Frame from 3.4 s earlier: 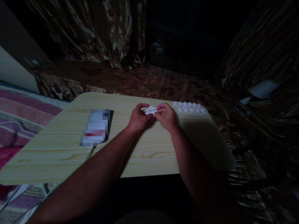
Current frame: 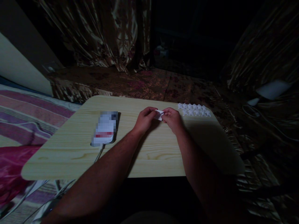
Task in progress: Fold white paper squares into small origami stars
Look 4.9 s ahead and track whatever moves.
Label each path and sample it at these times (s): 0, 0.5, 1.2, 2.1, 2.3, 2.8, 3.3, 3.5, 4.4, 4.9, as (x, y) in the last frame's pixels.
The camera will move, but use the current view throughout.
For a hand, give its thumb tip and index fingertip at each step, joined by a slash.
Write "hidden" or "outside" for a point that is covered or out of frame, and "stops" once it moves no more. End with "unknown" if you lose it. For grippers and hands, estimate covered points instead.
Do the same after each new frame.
folded white origami paper: (159, 114) (157, 116) (156, 117) (156, 121) (157, 120) (158, 119) stops
left hand: (158, 113)/(158, 111) (156, 113)/(155, 111) (155, 112)/(155, 110) (157, 115)/(157, 113) (157, 118)/(158, 112) (158, 119)/(157, 112) (159, 119)/(157, 113) (159, 118)/(157, 114) (159, 117)/(156, 114) (159, 116)/(157, 115)
right hand: (162, 117)/(162, 113) (162, 117)/(160, 113) (161, 115)/(159, 114) (158, 117)/(157, 117) (159, 116)/(159, 116) stops

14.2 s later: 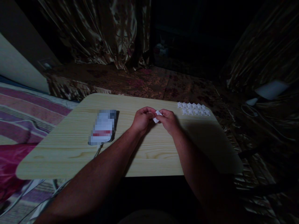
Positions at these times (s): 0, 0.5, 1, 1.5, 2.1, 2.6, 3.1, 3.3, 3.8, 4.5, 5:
folded white origami paper: (157, 116) (157, 113) (158, 114) (154, 108) (154, 108) (154, 111) stops
left hand: (156, 115)/(155, 112) (155, 112)/(154, 110) (159, 115)/(156, 115) (154, 111)/(150, 113) (155, 112)/(151, 113) (157, 115)/(155, 105) stops
right hand: (156, 116)/(156, 117) (158, 112)/(158, 114) (160, 112)/(160, 114) (160, 110)/(162, 110) (159, 111)/(162, 110) (159, 112)/(162, 111) (158, 114)/(159, 112) stops

